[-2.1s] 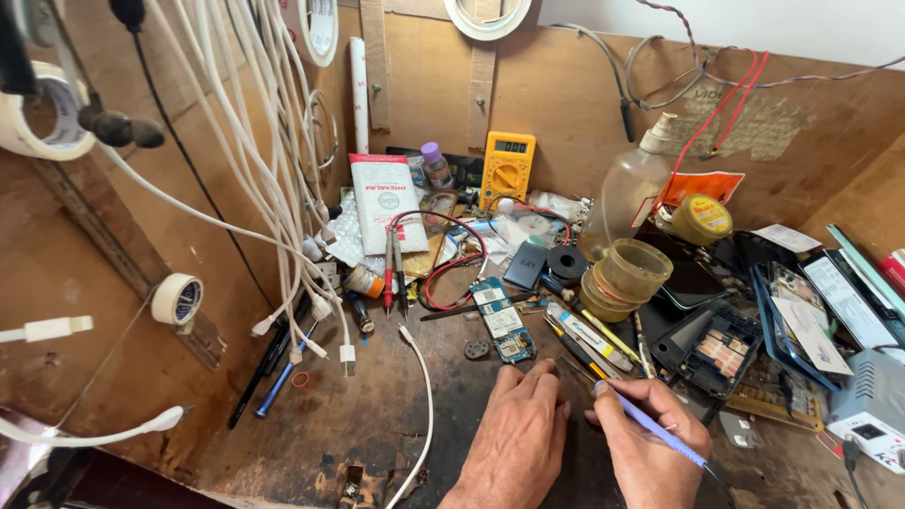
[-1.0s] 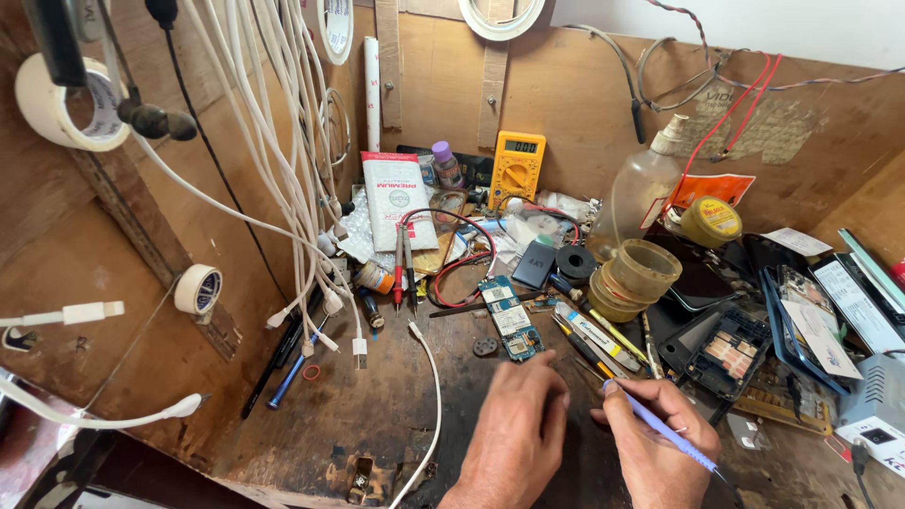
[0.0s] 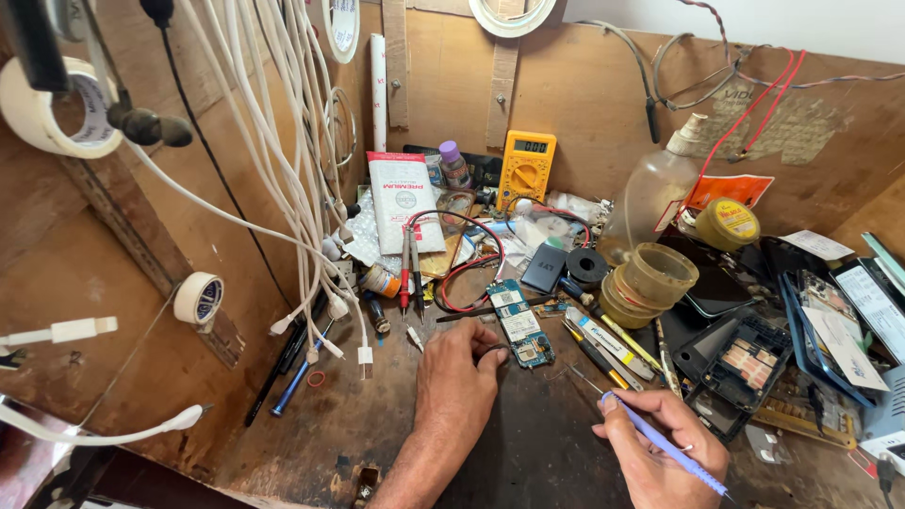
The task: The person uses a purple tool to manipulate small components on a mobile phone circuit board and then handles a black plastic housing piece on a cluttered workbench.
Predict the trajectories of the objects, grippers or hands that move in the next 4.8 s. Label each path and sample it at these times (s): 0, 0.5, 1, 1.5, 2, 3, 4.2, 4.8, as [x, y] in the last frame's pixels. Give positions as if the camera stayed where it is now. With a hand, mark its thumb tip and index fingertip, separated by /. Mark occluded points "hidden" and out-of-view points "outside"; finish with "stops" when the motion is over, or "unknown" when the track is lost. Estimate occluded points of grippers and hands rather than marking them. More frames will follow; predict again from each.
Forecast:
purple soldering iron: [655, 437] [641, 464] [636, 507] [564, 457] [600, 488] [587, 489] [558, 455] [541, 441]
small gray coil of solder wire: [488, 352] hidden hidden hidden hidden hidden [428, 389] [417, 378]
left hand: [501, 355]/[489, 348] [489, 371]/[484, 369] [497, 430]/[491, 423] [437, 386]/[435, 385] [462, 408]/[459, 405] [443, 411]/[443, 408] [430, 384]/[430, 383] [419, 371]/[418, 370]
right hand: [610, 405]/[614, 399] [591, 430]/[594, 416] [579, 475]/[583, 461] [517, 430]/[523, 418] [545, 457]/[551, 443] [532, 458]/[539, 443] [511, 426]/[515, 413] [494, 417]/[499, 402]

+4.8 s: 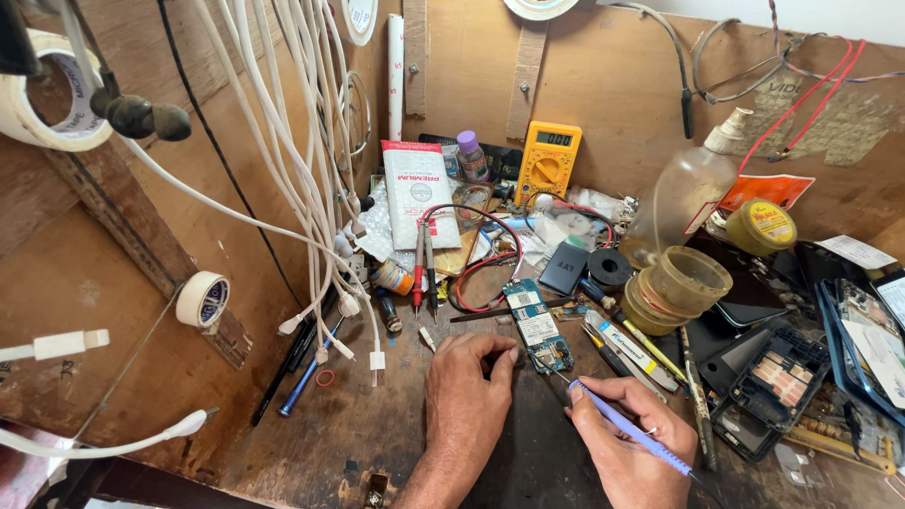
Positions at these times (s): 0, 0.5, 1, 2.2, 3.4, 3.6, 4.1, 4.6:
purple soldering iron: [624, 423] [618, 418] [616, 412] [614, 407] [601, 398] [599, 395] stops
small gray coil of solder wire: [516, 361] [512, 356] [510, 351] [508, 345] [499, 337] [497, 335] [493, 334] [484, 326]
left hand: [513, 354]/[509, 352] [506, 350]/[502, 349] [506, 345]/[500, 342] [504, 336]/[498, 337] [493, 329]/[490, 329] [491, 325]/[488, 327] [492, 326]/[486, 326] [478, 315]/[477, 312]
right hand: [578, 399]/[581, 386] [572, 391]/[575, 380] [571, 385]/[573, 375] [571, 381]/[574, 371] [557, 374]/[563, 363] [556, 372]/[560, 361] [561, 369]/[564, 360] [555, 363]/[559, 354]

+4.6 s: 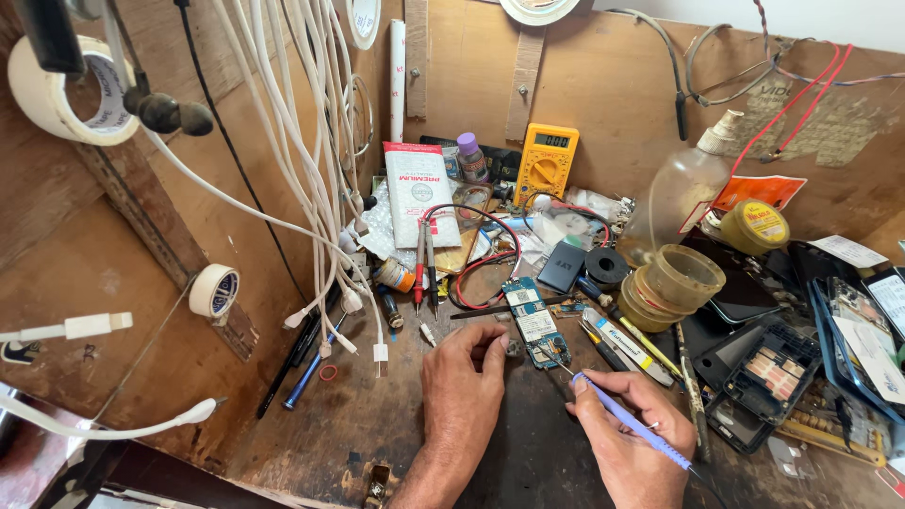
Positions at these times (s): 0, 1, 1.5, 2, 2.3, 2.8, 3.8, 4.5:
purple soldering iron: [624, 414] [630, 402] [655, 414] [753, 447] [817, 470] [771, 435] [783, 448] [723, 401]
small gray coil of solder wire: [508, 348] [517, 340] [538, 347] [597, 364] [602, 359] [580, 342] [584, 353] [568, 339]
left hand: [502, 337]/[501, 334] [515, 337]/[512, 329] [538, 342]/[533, 335] [602, 362]/[590, 351] [608, 361]/[597, 347] [582, 348]/[576, 330] [584, 357]/[579, 348] [576, 346]/[570, 323]
right hand: [580, 385]/[585, 375] [589, 375]/[593, 366] [609, 384]/[612, 374] [701, 407]/[699, 396] [771, 429]/[764, 425] [717, 400]/[718, 392] [730, 411]/[730, 405] [682, 376]/[673, 370]

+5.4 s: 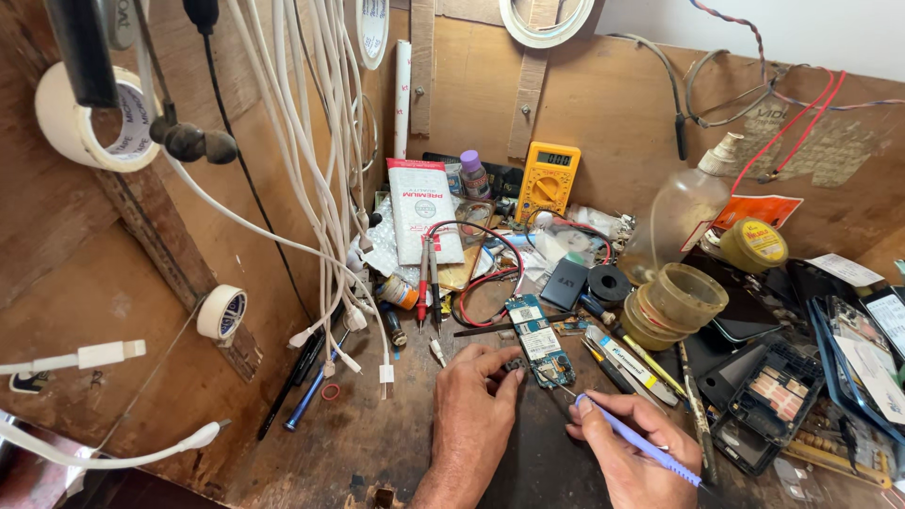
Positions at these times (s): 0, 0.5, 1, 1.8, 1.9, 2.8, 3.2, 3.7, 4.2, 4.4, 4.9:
purple soldering iron: [631, 436] [625, 437] [620, 438] [615, 442] [616, 443] [605, 431] [603, 430] [604, 430] [605, 432] [605, 431] [612, 435]
small gray coil of solder wire: [513, 365] [511, 367] [506, 367] [502, 371] [503, 372] [497, 362] [493, 360] [494, 362] [496, 363] stops
left hand: [519, 372]/[517, 351] [515, 375]/[513, 353] [510, 376]/[508, 354] [506, 380]/[504, 358] [507, 381]/[506, 357] [501, 371]/[501, 348] stops
right hand: [587, 408]/[587, 397] [581, 408]/[581, 399] [578, 409]/[578, 399] [573, 411]/[572, 401] [572, 412]/[571, 402] [563, 403]/[565, 392] [560, 402]/[562, 391] [561, 401]/[562, 391] [562, 404]/[564, 394] stops

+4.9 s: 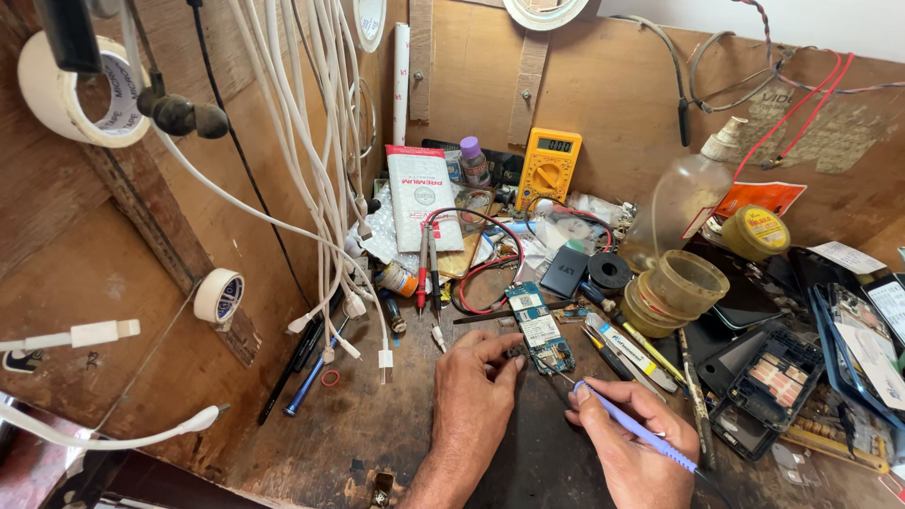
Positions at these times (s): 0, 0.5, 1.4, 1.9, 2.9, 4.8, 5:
purple soldering iron: [628, 421] [619, 415] [613, 410] [614, 412] [611, 409] [617, 411] [618, 412]
left hand: [518, 360]/[518, 338] [514, 357]/[514, 335] [507, 352]/[507, 330] [507, 353]/[507, 331] [502, 346]/[502, 326] [500, 344]/[498, 329] [500, 346]/[499, 338]

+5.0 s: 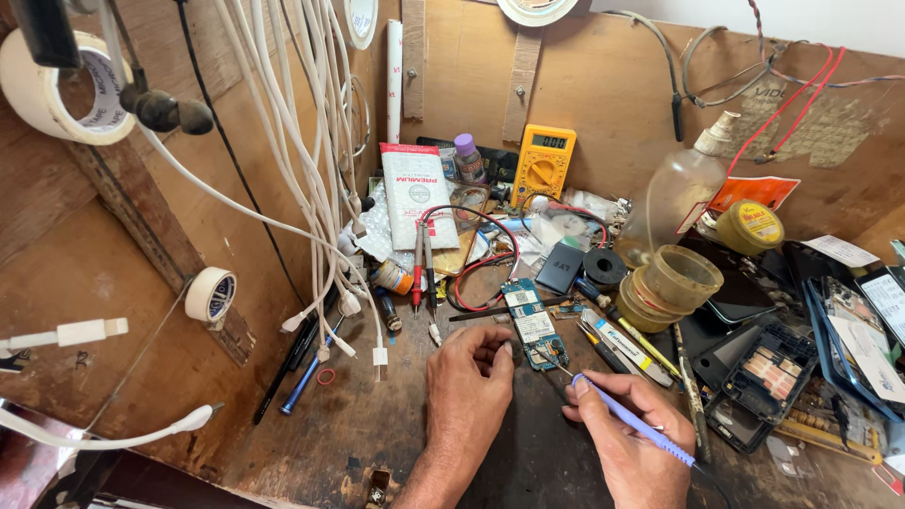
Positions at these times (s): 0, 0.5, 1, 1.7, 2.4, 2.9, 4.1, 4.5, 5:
purple soldering iron: [626, 414] [628, 421] [663, 451] outside outside outside outside hidden hidden
small gray coil of solder wire: [505, 346] [504, 349] [519, 378] [519, 378] [519, 378] [519, 378] [519, 378] [519, 378] hidden
left hand: [507, 349]/[505, 341] [501, 346]/[501, 340] [505, 342]/[500, 338] [853, 507]/[851, 435] outside outside outside [860, 470]/[852, 439] [632, 356]/[668, 340]
right hand: [584, 387]/[584, 376] [586, 390]/[585, 380] [604, 399]/[605, 389] outside outside outside outside [743, 441]/[719, 448] [702, 397]/[691, 415]

